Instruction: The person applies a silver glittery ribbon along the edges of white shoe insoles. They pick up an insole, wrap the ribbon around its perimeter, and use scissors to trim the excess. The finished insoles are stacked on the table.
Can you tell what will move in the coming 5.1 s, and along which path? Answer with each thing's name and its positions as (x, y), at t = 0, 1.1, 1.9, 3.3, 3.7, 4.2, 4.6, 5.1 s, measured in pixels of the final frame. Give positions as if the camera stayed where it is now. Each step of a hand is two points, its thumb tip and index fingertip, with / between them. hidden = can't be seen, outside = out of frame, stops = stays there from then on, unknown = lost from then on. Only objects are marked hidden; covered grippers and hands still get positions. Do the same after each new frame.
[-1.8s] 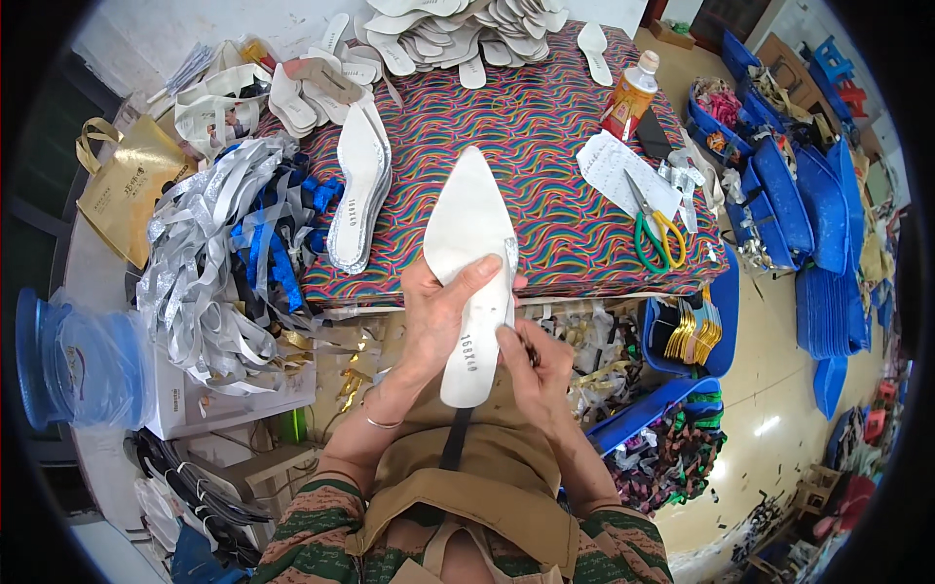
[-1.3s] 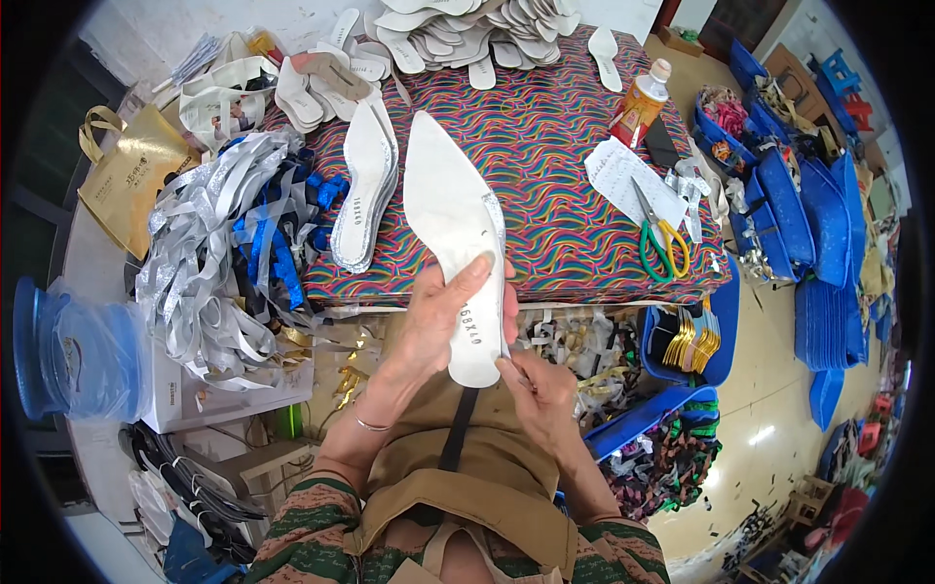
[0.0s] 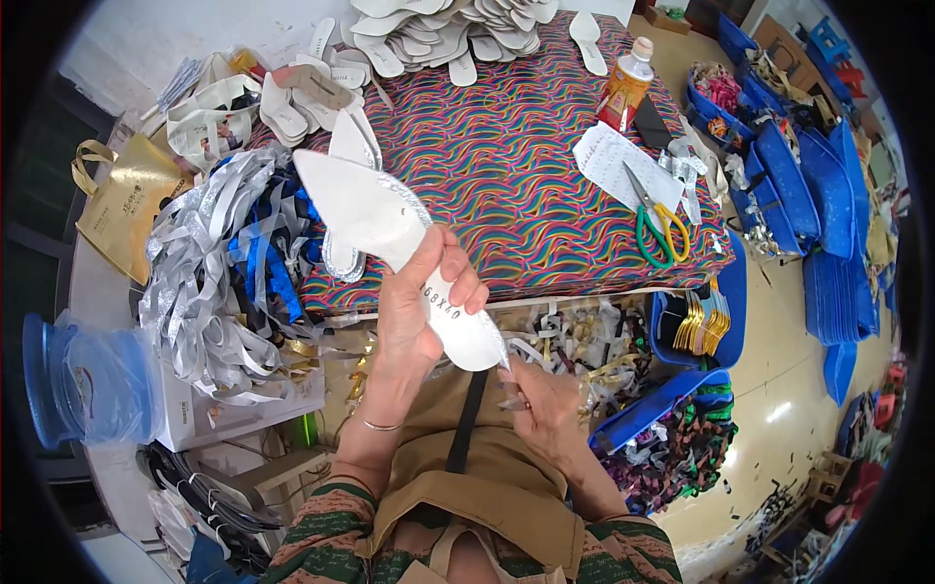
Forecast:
white pointed insole: (409, 251) (470, 359) (459, 354) (463, 312) (433, 278) (338, 260) (380, 261) (390, 274)
silver glittery ribbon: (505, 365) (531, 367) (532, 345) (497, 324) (525, 346) (555, 280) (541, 212) (587, 203)
small thread snips: hidden hidden (614, 328) (547, 337) (551, 385) (520, 353) (493, 324) (457, 286)
left hand: (431, 234)/(446, 239) (475, 383)/(446, 360) (487, 354)/(497, 331) (489, 312)/(506, 293) (457, 282)/(472, 272) (320, 224)/(337, 221) (373, 228)/(385, 225) (368, 232)/(384, 230)
right hand: (513, 391)/(506, 358) (559, 367)/(538, 345) (546, 351)/(551, 344) (517, 340)/(508, 313) (544, 374)/(532, 349) (729, 305)/(730, 309) (668, 113)/(678, 107) (472, 280)/(454, 296)

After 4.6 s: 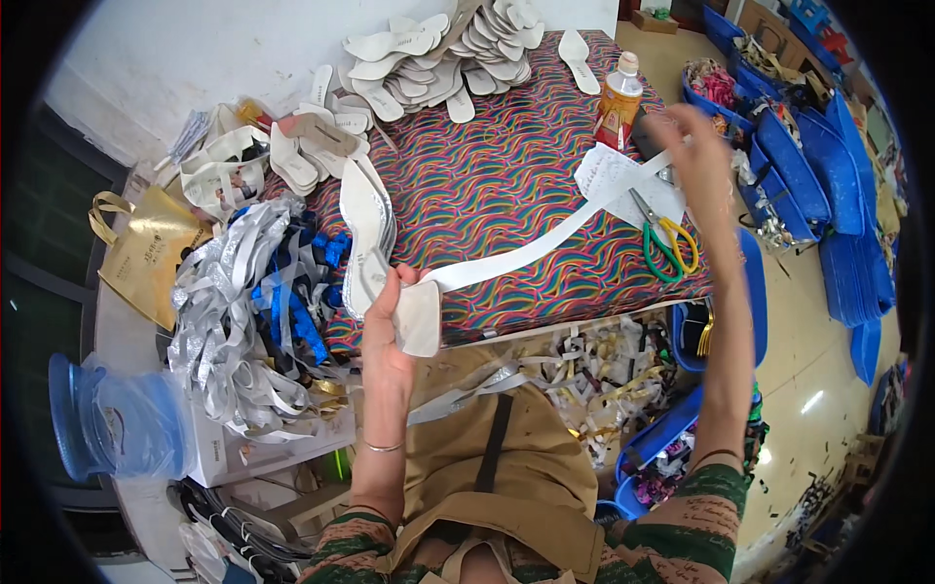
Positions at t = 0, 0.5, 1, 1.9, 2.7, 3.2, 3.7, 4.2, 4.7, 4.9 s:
white pointed insole: (397, 304) (407, 317) (422, 330) (444, 331) (496, 363) (512, 369) (495, 369) (500, 353) (493, 364) (488, 363)
silver glittery ribbon: (548, 242) (571, 239) stops
small thread snips: (506, 357) (469, 324) (490, 335) (528, 353) (546, 273) (556, 285) (551, 278) (571, 261) (563, 285) (546, 313)
left hand: (388, 274)/(399, 270) (383, 279)/(397, 276) (402, 295)/(419, 291) (466, 322)/(469, 306) (520, 373)/(526, 371) (528, 385)/(529, 374) (510, 347)/(519, 361) (478, 320)/(547, 333) (481, 319)/(515, 340) (472, 311)/(506, 328)
right hand: (657, 127)/(668, 118) (483, 317)/(467, 334) (498, 305)/(494, 307) (500, 358)/(523, 365) (513, 283)/(519, 297) (517, 291)/(524, 299) (545, 286)/(523, 291) (540, 262)/(539, 281) (531, 297)/(524, 303) (508, 326)/(503, 298)

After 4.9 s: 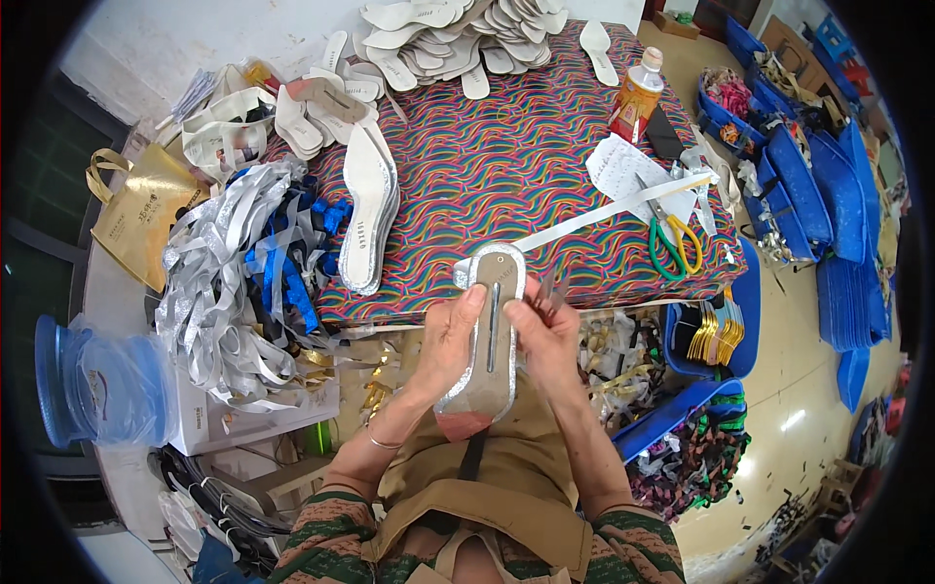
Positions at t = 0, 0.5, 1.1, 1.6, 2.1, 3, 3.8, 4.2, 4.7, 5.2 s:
white pointed insole: (486, 343) (492, 327) (505, 322) (505, 317) (491, 340) (369, 175) (370, 187) (366, 187) (357, 187) (357, 187)
small thread snips: (549, 296) (553, 322) (571, 299) (574, 317) (559, 340) (531, 260) (532, 257) (533, 258) (530, 258) (525, 191)
left hand: (475, 286)/(508, 308) (480, 271)/(498, 286) (503, 337)/(533, 275) (504, 324)/(520, 292) (466, 270)/(486, 272) (349, 226)/(342, 211) (362, 249)/(344, 221) (363, 251)/(342, 224) (375, 257)/(345, 221) (377, 244)/(356, 217)
right hand: (510, 306)/(506, 277) (519, 324)/(518, 315) (536, 308)/(530, 300) (534, 317)/(537, 303) (521, 338)/(522, 330) (517, 266)/(515, 268) (519, 251)/(520, 247) (520, 253)/(519, 246) (516, 253)/(518, 250) (528, 201)/(524, 184)

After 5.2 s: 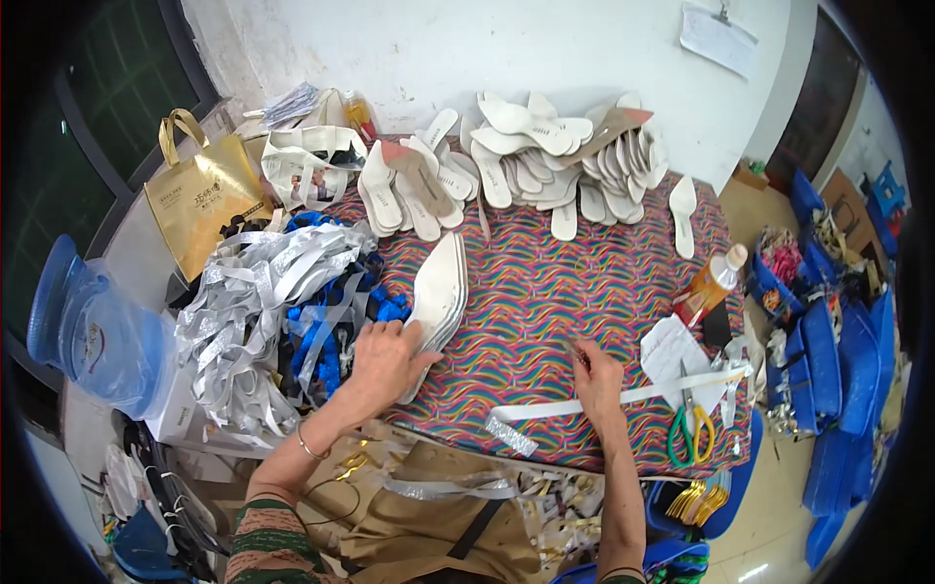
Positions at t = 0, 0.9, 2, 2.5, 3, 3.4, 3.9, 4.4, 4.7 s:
small thread snips: (577, 353) (572, 365) (603, 362) (589, 364) (592, 366) (592, 362) (582, 365) stops
bunch of white and brown insoles: (418, 178) (417, 179) (500, 157) (434, 123) (461, 148) (473, 159) (453, 160) (440, 166) (440, 166)
left hand: (425, 360)/(414, 327) (422, 179)/(416, 183) (496, 134)/(490, 128) (450, 146)/(436, 118) (460, 187)/(465, 161) (465, 185)/(453, 175) (436, 175)/(428, 163) (531, 159)/(540, 120) (543, 158)/(567, 127)

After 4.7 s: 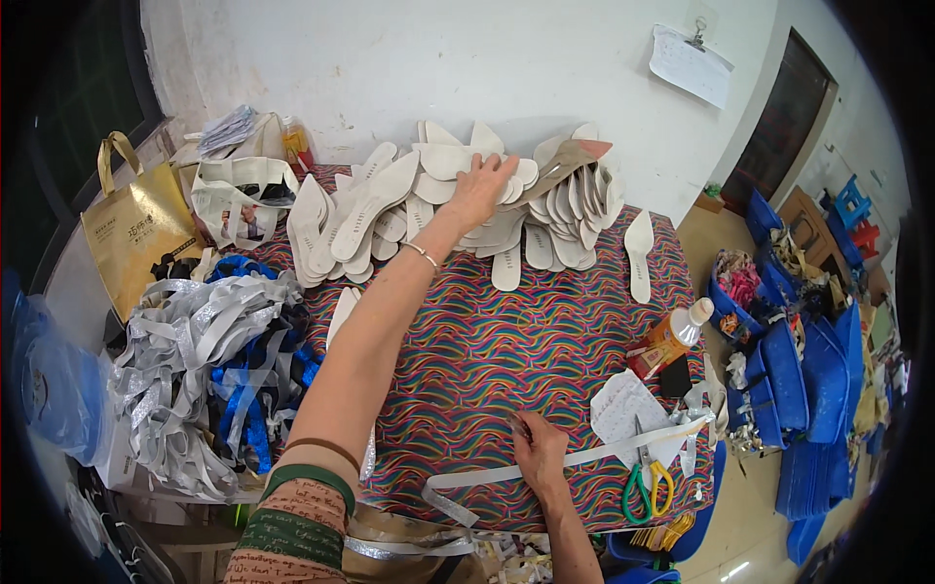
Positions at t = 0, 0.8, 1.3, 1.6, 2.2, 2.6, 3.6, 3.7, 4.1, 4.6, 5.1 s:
silver glittery ribbon: (579, 457) (579, 457) (579, 457) (579, 457) (579, 457) (579, 457) (579, 457) (579, 457) (579, 457) (561, 504) outside
small thread snips: (522, 428) (564, 406) (555, 413) (529, 444) (561, 436) (541, 435) (490, 430) (514, 426) (530, 407) (503, 448) (518, 567)
white pointed insole: (475, 166) (554, 339) (543, 379) (529, 390) (460, 433) (446, 442) (317, 537) (342, 532) (391, 530) (414, 525) (380, 553)
white pointed insole: hidden hidden hidden hidden outside outside (398, 539) (377, 548) stops
white pointed insole: hidden (514, 305) (514, 344) (502, 360) (509, 399) (511, 420) (497, 404) (497, 404) (490, 404) (504, 402) (504, 402)
left hand: (483, 196)/(511, 161) (495, 404)/(526, 403) (496, 424)/(501, 373) (502, 438)/(488, 387) (450, 432)/(451, 406) (471, 444)/(459, 419) (358, 534)/(351, 490) (376, 525)/(370, 492) (419, 503)/(424, 483) (439, 513)/(447, 496) (418, 517)/(441, 505)
right hand: (514, 428)/(519, 417) (586, 405)/(542, 402) (525, 427)/(524, 419) (510, 454)/(516, 417) (533, 448)/(529, 422) (505, 468)/(512, 441) (475, 432)/(486, 428) (496, 436)/(519, 428) (515, 417)/(532, 416) (516, 452)/(513, 443) (481, 563)/(482, 551)

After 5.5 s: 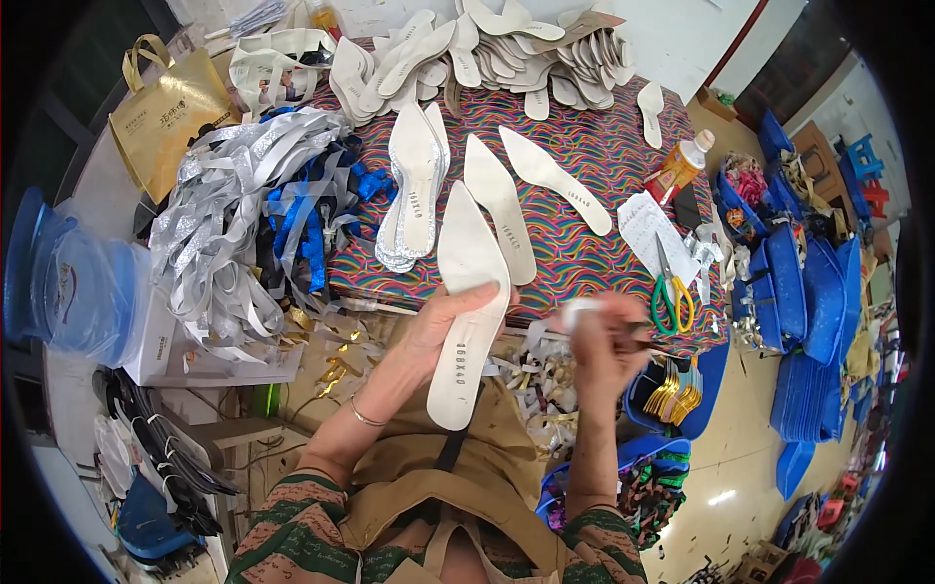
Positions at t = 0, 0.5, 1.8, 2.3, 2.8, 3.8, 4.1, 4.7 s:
silver glittery ribbon: (573, 315) (525, 306) (514, 331) (509, 334) (526, 314) (534, 327) (528, 347) (511, 332)
small thread snips: (631, 336) (562, 323) (527, 385) (524, 396) (564, 310) (576, 312) (583, 311) (540, 376)
white pointed insole: (470, 304) (465, 327) (480, 301) (475, 264) (497, 301) (509, 303) (515, 310) (492, 285)
left hand: (494, 286)/(507, 282) (490, 313)/(495, 304) (498, 263)/(512, 257) (498, 284)/(516, 294) (522, 354)/(531, 342) (536, 347)/(540, 349) (524, 318)/(537, 309) (514, 287)/(530, 290)
right hand: (587, 311)/(594, 299) (527, 318)/(527, 302) (502, 374)/(501, 352) (501, 370)/(503, 372) (521, 318)/(526, 292) (543, 299)/(542, 302) (543, 308)/(540, 314) (516, 370)/(514, 350)

